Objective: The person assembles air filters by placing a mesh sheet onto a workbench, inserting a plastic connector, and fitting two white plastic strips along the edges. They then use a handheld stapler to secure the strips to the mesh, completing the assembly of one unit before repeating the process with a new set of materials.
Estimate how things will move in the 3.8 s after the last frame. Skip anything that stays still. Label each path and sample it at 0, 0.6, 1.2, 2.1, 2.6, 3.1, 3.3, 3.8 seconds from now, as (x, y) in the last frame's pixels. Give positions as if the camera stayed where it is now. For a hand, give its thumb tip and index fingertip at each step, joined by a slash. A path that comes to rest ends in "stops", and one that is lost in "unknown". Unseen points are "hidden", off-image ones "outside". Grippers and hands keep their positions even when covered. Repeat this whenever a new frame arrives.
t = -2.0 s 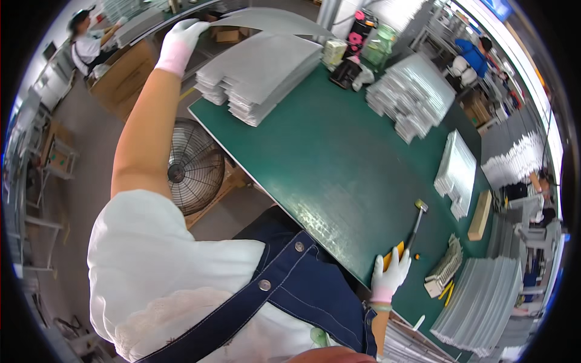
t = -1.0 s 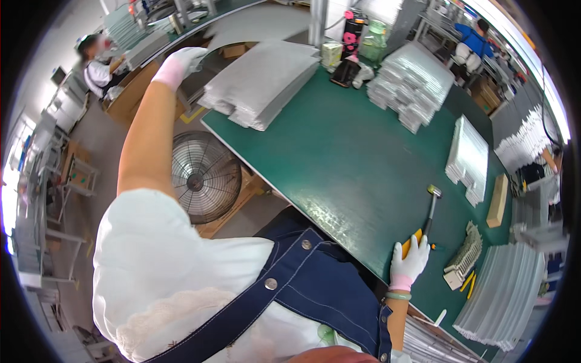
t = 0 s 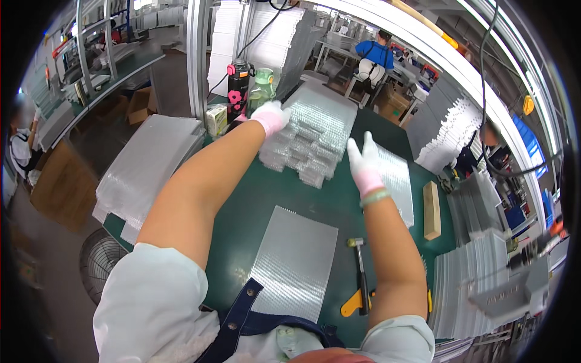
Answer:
notched silver mesh sheet: hidden (319, 116) (331, 89) (313, 243) (309, 231) (326, 220) (321, 214) (316, 234)
notched silver mesh sheet: hidden (322, 119) (338, 96) (343, 241) (410, 275) (402, 255) (416, 216) (214, 193)
left hand: (288, 108)/(280, 106) (296, 106)/(287, 103) (316, 85)/(316, 66) (257, 256)/(281, 238) (283, 212)/(266, 191) (301, 199)/(300, 193) (299, 206)/(296, 197) (267, 204)/(285, 202)
right hand: (350, 141)/(368, 133) (343, 127)/(363, 119) (362, 120)/(367, 116) (381, 275)/(385, 255) (393, 315)/(392, 294) (426, 304)/(431, 284) (438, 268)/(439, 251) (240, 202)/(248, 195)

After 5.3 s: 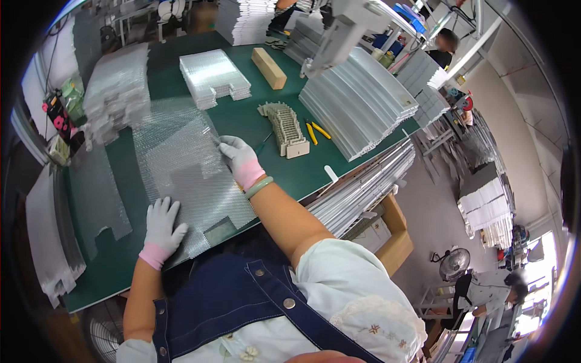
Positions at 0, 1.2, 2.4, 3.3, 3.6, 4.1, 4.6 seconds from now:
notched silver mesh sheet: (177, 150) (198, 131) (197, 181) (187, 188) stops
left hand: (183, 225)/(174, 204) (113, 191)/(152, 177) (177, 223)/(162, 221) (170, 229)/(158, 230) (169, 229)/(157, 230) (168, 229)/(153, 208) (174, 214)/(162, 196)
right hand: (220, 146)/(218, 141) (250, 158)/(245, 154) (223, 203)/(235, 185) (216, 206)/(228, 188) (216, 207)/(227, 188) (216, 208)/(218, 181) (208, 207)/(213, 189)

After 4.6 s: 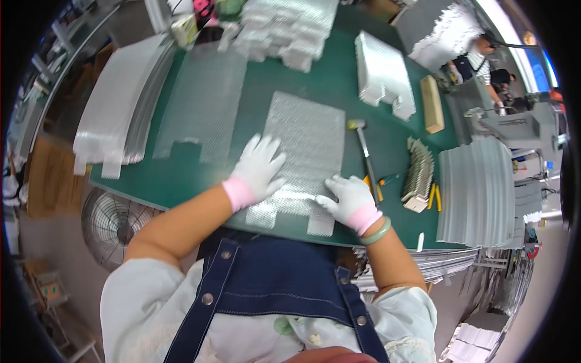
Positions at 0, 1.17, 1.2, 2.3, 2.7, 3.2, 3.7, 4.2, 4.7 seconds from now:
notched shiny mesh sheet: (385, 73) (391, 70) (393, 61) (336, 164) (325, 155) (301, 163) (305, 155) (301, 164) (301, 167)
left hand: (281, 181)/(283, 155) (286, 188)/(285, 159) (286, 187)/(286, 159) (287, 207)/(310, 180) (280, 168)/(255, 139) (272, 186)/(251, 173) (272, 188)/(253, 171) (275, 185)/(254, 178) (280, 193)/(252, 179)
right hand: (318, 200)/(332, 185) (399, 69)/(410, 80) (404, 69)/(413, 81) (430, 242)/(449, 219) (357, 196)/(368, 176) (321, 205)/(340, 190) (322, 205)/(345, 191) (322, 202)/(345, 191) (315, 207)/(342, 192)

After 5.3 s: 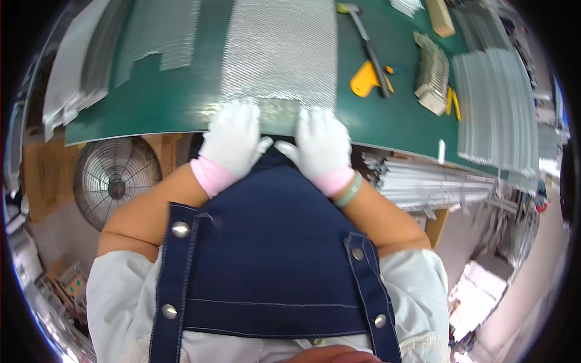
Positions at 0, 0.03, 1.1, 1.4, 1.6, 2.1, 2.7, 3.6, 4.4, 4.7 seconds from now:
notched shiny mesh sheet: (280, 53) (280, 54) (277, 64) (281, 66) (281, 66) (282, 69) (281, 68) (275, 65) (290, 59) (290, 59)
gray-green plastic connector: (432, 102) (432, 102) (365, 138) (280, 148) (278, 145) (277, 150) (276, 150) (272, 147) (277, 139) (278, 132)
left hand: (264, 143)/(257, 109) (264, 142)/(255, 109) (245, 120)/(257, 127) (250, 127)/(256, 127) (249, 125)/(255, 125) (249, 129)/(256, 129) (248, 128)/(255, 129) (257, 143)/(265, 148) (282, 108)/(298, 80) (283, 106)/(296, 75)
right hand: (282, 142)/(303, 122) (284, 138)/(304, 121) (373, 139)/(366, 125) (288, 154)/(285, 144) (287, 149)/(283, 140) (288, 151)/(281, 144) (287, 151)/(280, 143) (314, 130)/(294, 133) (282, 141)/(274, 152) (292, 128)/(275, 137)

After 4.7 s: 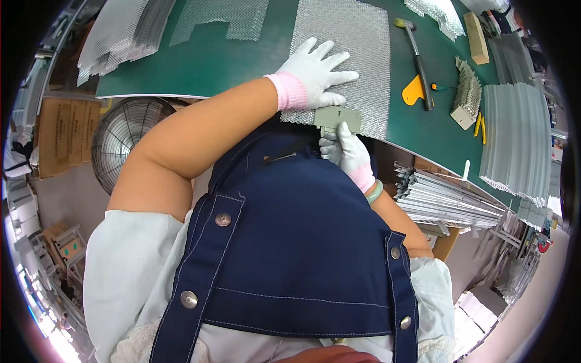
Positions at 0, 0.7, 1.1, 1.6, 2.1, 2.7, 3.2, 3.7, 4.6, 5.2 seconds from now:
notched shiny mesh sheet: (345, 56) (345, 56) (345, 56) (345, 56) (345, 56) (345, 56) (345, 56) (345, 56) (330, 82) (334, 77)
gray-green plastic connector: (338, 119) (343, 139) (356, 118) (356, 118) (356, 118) (356, 118) (356, 118) (356, 118) (319, 142) (328, 134)
long white frame strip: hidden hidden hidden (417, 217) (419, 151) (337, 171) (312, 171) (303, 168) (299, 171) (320, 154)
left hand: (339, 98)/(355, 73) (348, 113)/(360, 91) (338, 129)/(367, 97) (358, 125)/(378, 86) (368, 64)/(393, 120) (303, 117)/(300, 100) (287, 130)/(278, 135) (269, 121)/(269, 126) (271, 131)/(275, 126) (284, 113)/(286, 108)
right hand: (345, 119)/(325, 126) (348, 136)/(332, 137) (367, 157)/(356, 161) (415, 211)/(411, 215) (459, 186)/(449, 171) (408, 130)/(422, 108) (371, 151)/(387, 138) (369, 149)/(367, 150) (358, 157)/(355, 154) (372, 133)/(369, 131)

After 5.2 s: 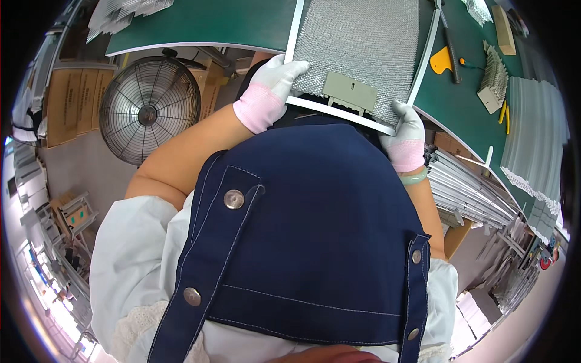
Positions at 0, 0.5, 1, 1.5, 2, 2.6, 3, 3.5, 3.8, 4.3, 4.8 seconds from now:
notched shiny mesh sheet: (359, 41) (355, 43) (354, 47) (359, 45) (357, 49) (360, 51) (371, 44) (380, 35) (384, 26) (390, 20) (406, 15)
gray-green plastic connector: (350, 92) (347, 92) (347, 97) (353, 94) (351, 104) (349, 113) (354, 117) (357, 122) (354, 124) (361, 128) (356, 137)
long white frame strip: (340, 113) (338, 111) (338, 113) (344, 109) (343, 120) (336, 129) (341, 133) (342, 138) (340, 139) (347, 142) (343, 152)
left hand: (304, 65)/(306, 62) (304, 59)/(307, 58) (303, 62)/(312, 58) (313, 68)/(321, 66) (304, 70)/(318, 66) (314, 52)/(319, 56) (328, 42)/(330, 45) (349, 8)/(344, 14) outside outside outside
right hand: (397, 99)/(393, 97) (398, 97)/(391, 88) (386, 111)/(386, 96) (395, 98)/(388, 93) (397, 108)/(388, 101) (413, 102)/(402, 98) (420, 105)/(413, 93) (422, 114)/(419, 90) (423, 119)/(423, 88) (441, 113)/(437, 100) (470, 105)/(466, 77)

